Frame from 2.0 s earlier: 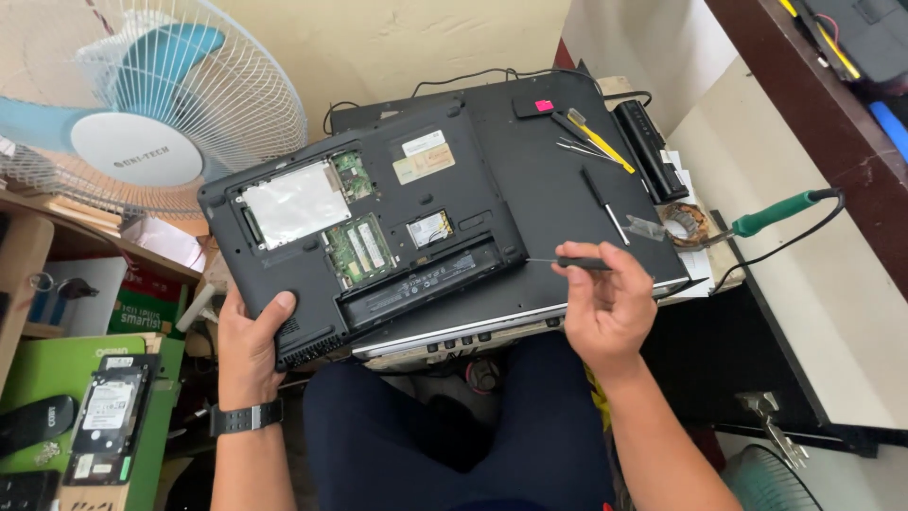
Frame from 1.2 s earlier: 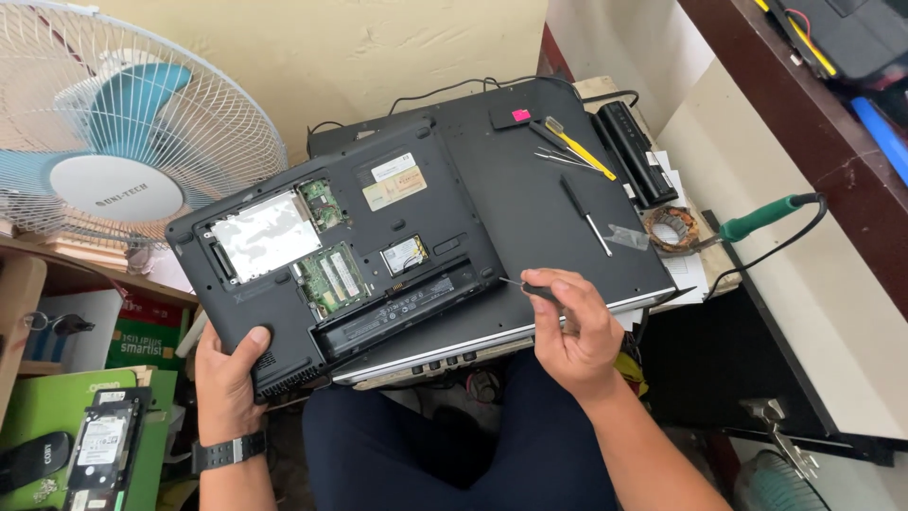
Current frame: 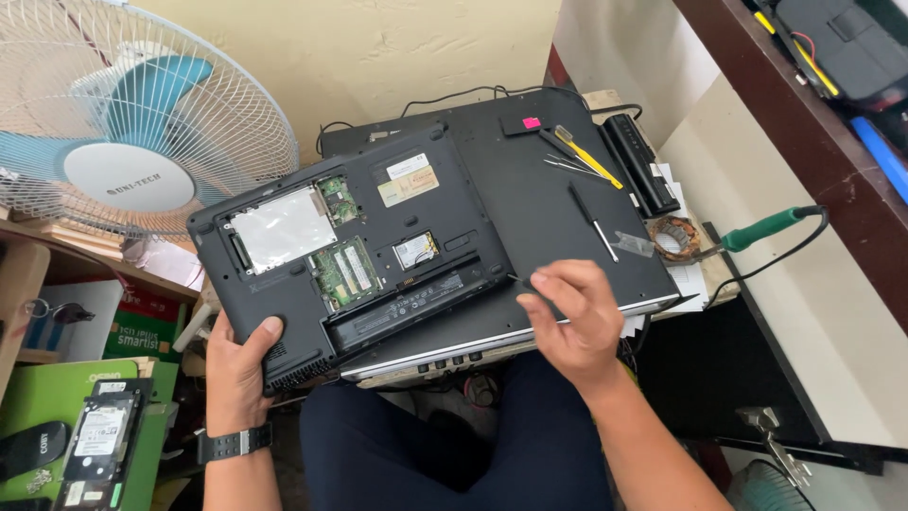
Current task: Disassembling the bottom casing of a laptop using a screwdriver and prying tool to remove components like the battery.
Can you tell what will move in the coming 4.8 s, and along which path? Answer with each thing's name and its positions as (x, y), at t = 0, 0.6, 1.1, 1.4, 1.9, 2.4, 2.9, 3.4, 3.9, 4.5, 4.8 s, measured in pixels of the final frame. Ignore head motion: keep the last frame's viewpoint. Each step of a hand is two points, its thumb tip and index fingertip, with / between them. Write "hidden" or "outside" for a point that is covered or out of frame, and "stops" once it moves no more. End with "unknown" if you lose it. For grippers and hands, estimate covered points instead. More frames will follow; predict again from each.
black laptop with open bottom compartments: (355, 253) (355, 254) (366, 260) (367, 271) (381, 288) (385, 279) (385, 272) stops
black-handled precision screwdriver: (533, 285) (533, 284) (533, 288) (542, 279) (528, 277) (534, 267) (540, 261) (534, 262) (541, 260) (525, 269) (530, 267)
left hand: (276, 317)/(259, 290) (277, 317)/(259, 282) (285, 315)/(268, 292) (282, 328)/(275, 303) (290, 333)/(293, 314) (294, 319)/(292, 305) (297, 303)/(296, 298) (239, 324)/(219, 311) (244, 340)/(227, 320) (415, 344)/(414, 331) (505, 320)/(497, 291)
right hand: (527, 295)/(535, 281) (542, 290)/(555, 257) (513, 282)/(520, 267) (525, 280)/(531, 265) (521, 294)/(525, 274) (524, 284)/(530, 262) (529, 280)/(527, 251) (525, 284)/(518, 259) (526, 284)/(517, 259) (508, 285)/(516, 281) (521, 282)/(516, 257)

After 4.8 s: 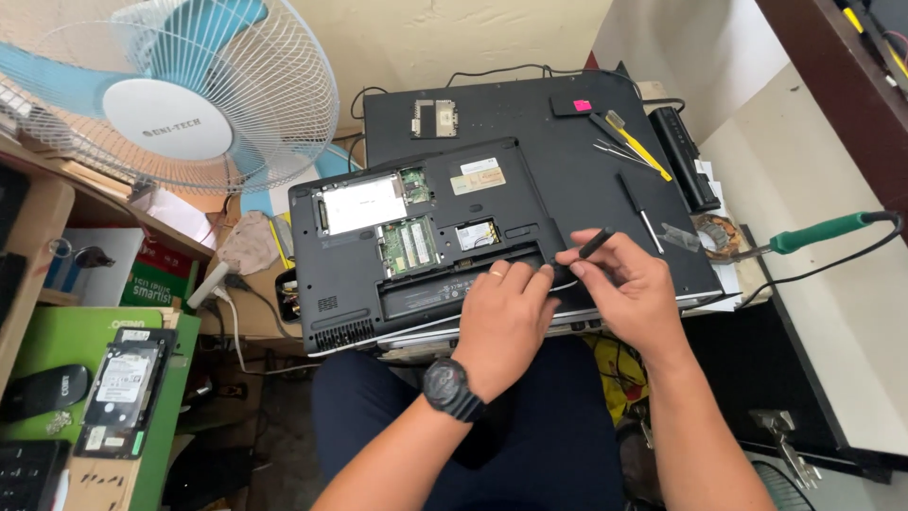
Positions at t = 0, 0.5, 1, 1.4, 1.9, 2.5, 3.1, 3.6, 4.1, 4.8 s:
black-handled precision screwdriver: (586, 250) (589, 246) (592, 249) (584, 249) (588, 254) (586, 242) (597, 255) (589, 254) (586, 237) (621, 222)
left hand: (551, 302)/(548, 271) (558, 285)/(545, 272) stops
right hand: (574, 265)/(572, 239) (572, 262)/(568, 245) (558, 260)/(569, 247) (559, 260)/(567, 246) (562, 261)/(561, 246) (568, 260)/(567, 224) (554, 268)/(557, 243) (565, 264)/(567, 237) (577, 259)/(566, 231) (592, 249)/(593, 215)

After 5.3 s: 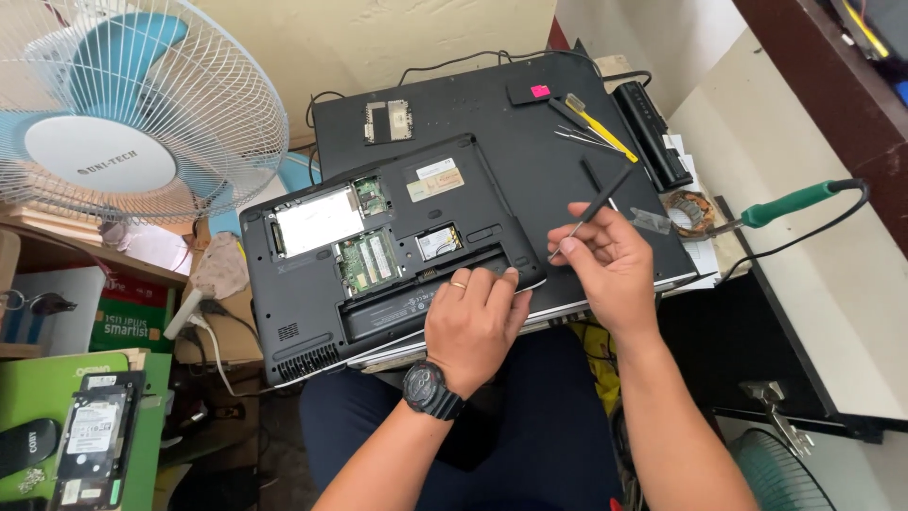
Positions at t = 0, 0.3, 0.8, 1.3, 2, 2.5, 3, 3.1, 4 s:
black-handled precision screwdriver: (593, 209) (585, 211) (566, 214) (640, 185) (635, 197) (628, 186) stops
right hand: (566, 240)/(571, 206) (561, 241)/(570, 207) (556, 240)/(569, 210) (643, 208)/(643, 185) (653, 213)/(648, 195) (620, 211)/(630, 216) (632, 211)/(641, 221) (630, 211)/(642, 219) (562, 237)/(551, 248)

